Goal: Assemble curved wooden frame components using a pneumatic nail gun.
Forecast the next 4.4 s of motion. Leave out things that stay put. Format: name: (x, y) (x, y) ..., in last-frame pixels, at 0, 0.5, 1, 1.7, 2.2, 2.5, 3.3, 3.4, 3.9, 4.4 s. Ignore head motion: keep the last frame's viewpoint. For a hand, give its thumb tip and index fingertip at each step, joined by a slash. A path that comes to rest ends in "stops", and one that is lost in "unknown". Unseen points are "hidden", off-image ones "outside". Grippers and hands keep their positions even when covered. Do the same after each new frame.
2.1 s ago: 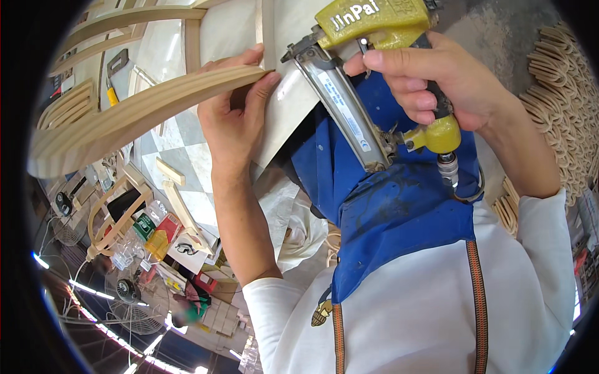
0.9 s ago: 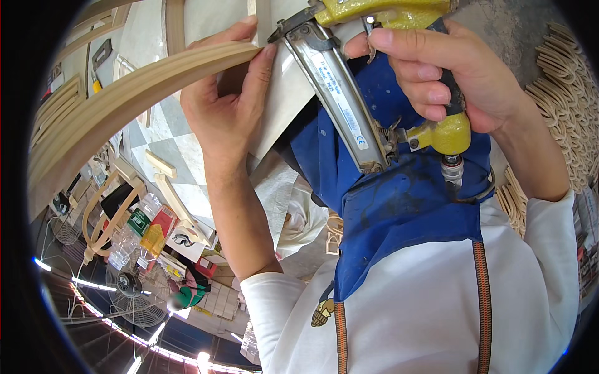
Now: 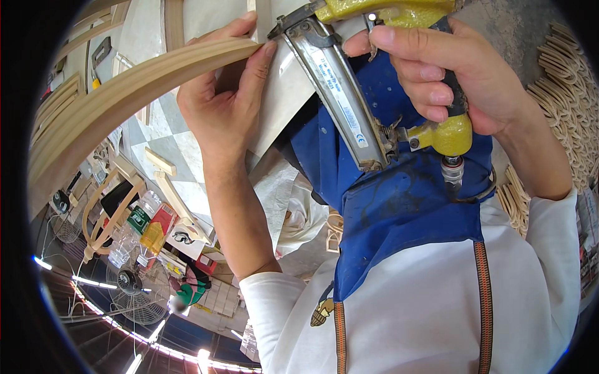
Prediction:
yellow pneumatic nail gun: (379, 59) (379, 59) (378, 61) outside outside outside outside outside outside outside
arched wooden frame: (131, 67) (128, 68) (128, 72) (103, 67) (102, 82) (104, 71) (109, 68) (110, 69) (106, 68) (108, 63)
left hand: (268, 46)/(249, 23) (266, 48)/(249, 25) (267, 49)/(250, 22) (228, 81)/(238, 55) (249, 9)/outside outside outside outside outside outside
right hand: (373, 28)/(355, 52) (379, 32)/(358, 56) (377, 30)/(356, 57) (518, 21)/outside outside outside outside outside outside outside

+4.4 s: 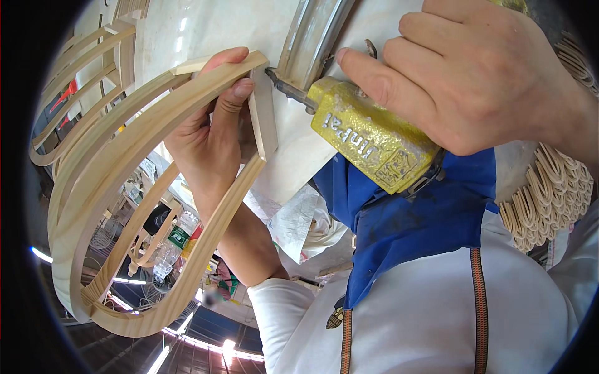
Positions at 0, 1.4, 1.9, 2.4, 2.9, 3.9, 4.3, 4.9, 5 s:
yellow pneumatic nail gun: (371, 92) outside hidden hidden hidden hidden hidden hidden hidden
arched wooden frame: (150, 185) (144, 190) (132, 214) (86, 154) (92, 154) stops
arched wooden frame: hidden hidden hidden hidden hidden hidden (82, 320) (140, 230) (140, 230)
short wooden slat: hidden hidden hidden hidden hidden (156, 165) (166, 170) (285, 214) (307, 197)
left hand: (246, 75)/(236, 50) (254, 68)/(253, 47) (228, 158)/(218, 124) (200, 153)/(180, 152) (183, 138)/(173, 135) (157, 173)/(157, 166) (163, 178)/(163, 169) (274, 222)/(272, 206) (298, 205)/(294, 191)
right hand: (405, 67)/(391, 46) outside (275, 78)/(184, 29) (156, 36)/(170, 16) unknown

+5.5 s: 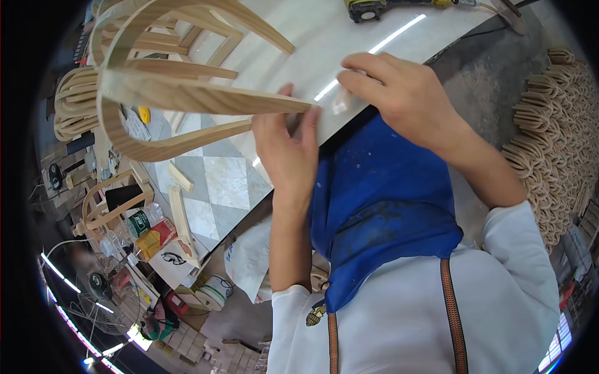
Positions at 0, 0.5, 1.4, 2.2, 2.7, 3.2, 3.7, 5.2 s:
yellow pneumatic nail gun: (384, 7) hidden hidden hidden hidden hidden (385, 131) (367, 146)
arched wooden frame: (192, 84) (199, 108) (205, 105) (207, 110) (206, 105) (199, 105) (211, 110) (213, 115)
short wooden slat: (309, 129) (306, 103) (299, 112) (298, 115) (296, 93) (295, 95) (297, 92) (295, 98)
left hand: (310, 112)/(290, 94) (298, 134)/(283, 113) (301, 134)/(288, 111) (300, 132)/(288, 111) (296, 131)/(285, 107) (296, 133)/(288, 112) (299, 130)/(290, 107) (298, 127)/(287, 106)
right hand: (366, 88)/(357, 80) (321, 101)/(314, 96) (313, 106)/(308, 97) (311, 102)/(307, 96) unknown

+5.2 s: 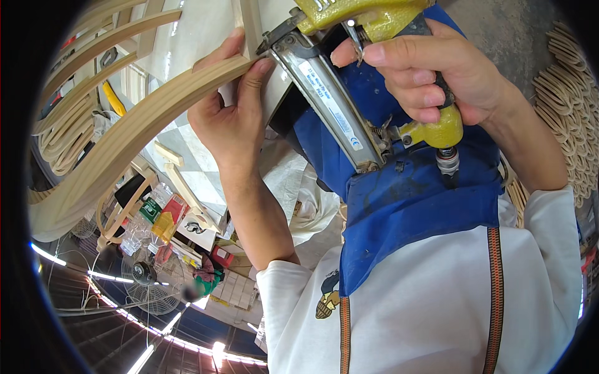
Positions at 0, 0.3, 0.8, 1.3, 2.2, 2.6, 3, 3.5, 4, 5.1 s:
yellow pneumatic nail gun: (370, 65) (365, 64) outside outside outside outside outside outside outside hidden
arched wooden frame: (126, 103) (129, 107) (72, 117) (68, 91) hidden hidden hidden hidden hidden (63, 125)
short wooden slat: (250, 23) (250, 24) (248, 18) (248, 24) (255, 2) (254, 3) (255, 2) (255, 7) hidden (247, 26)
left hand: (267, 58)/(240, 37) (266, 57)/(242, 39) (269, 70)/(246, 45) (207, 50)/(200, 21) (242, 7)/outside (241, 7)/outside (244, 6)/outside (244, 5)/outside unknown
right hand: (364, 49)/(341, 62) (364, 46)/(341, 62) (396, 20)/(370, 18) outside outside outside outside outside outside unknown

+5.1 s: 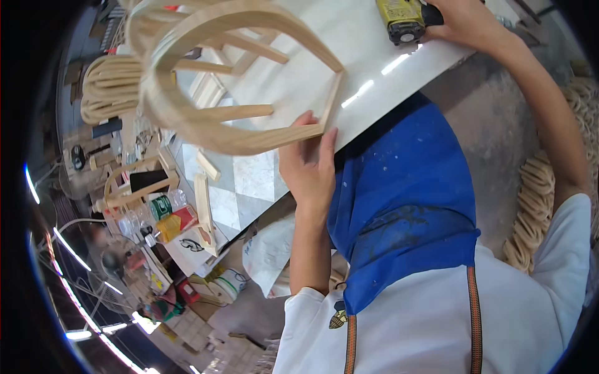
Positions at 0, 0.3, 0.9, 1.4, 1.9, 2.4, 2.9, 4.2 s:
yellow pneumatic nail gun: (414, 14) (411, 1) outside outside outside hidden hidden hidden
arched wooden frame: (234, 79) (241, 85) (235, 81) (235, 81) (235, 81) (240, 81) (252, 95) (255, 104)
short wooden slat: (332, 100) (326, 119) (311, 123) (311, 123) (311, 123) hidden hidden hidden
short wooden slat: hidden hidden hidden hidden (371, 166) (371, 87) (343, 99) (339, 105)
left hand: (328, 134)/(306, 114) (303, 136)/(295, 117) (218, 117)/(206, 105) (204, 126)/(202, 117) (361, 175)/(363, 163) (345, 121)/(325, 100) (340, 124)/(320, 103) (338, 121)/(322, 98)
right hand: (427, 31)/outside (419, 21)/outside (422, 38)/(413, 1) (423, 133)/(418, 109) (379, 178)/(372, 153) (387, 88)/(371, 77) (359, 89)/(359, 82) (357, 91)/(356, 87)

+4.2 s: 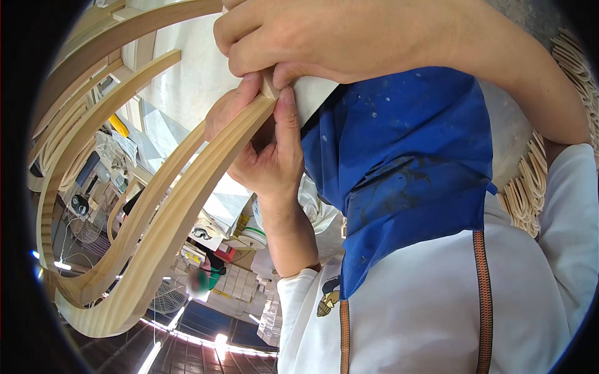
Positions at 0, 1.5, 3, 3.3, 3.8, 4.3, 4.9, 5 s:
arched wooden frame: (150, 164) (131, 161) (139, 160) (140, 157) (144, 161) (143, 163) (139, 163) (134, 161)
short wooden slat: (268, 79) (257, 39) (253, 42) stops
left hand: (281, 92)/(244, 74) (287, 87)/(256, 68) stops

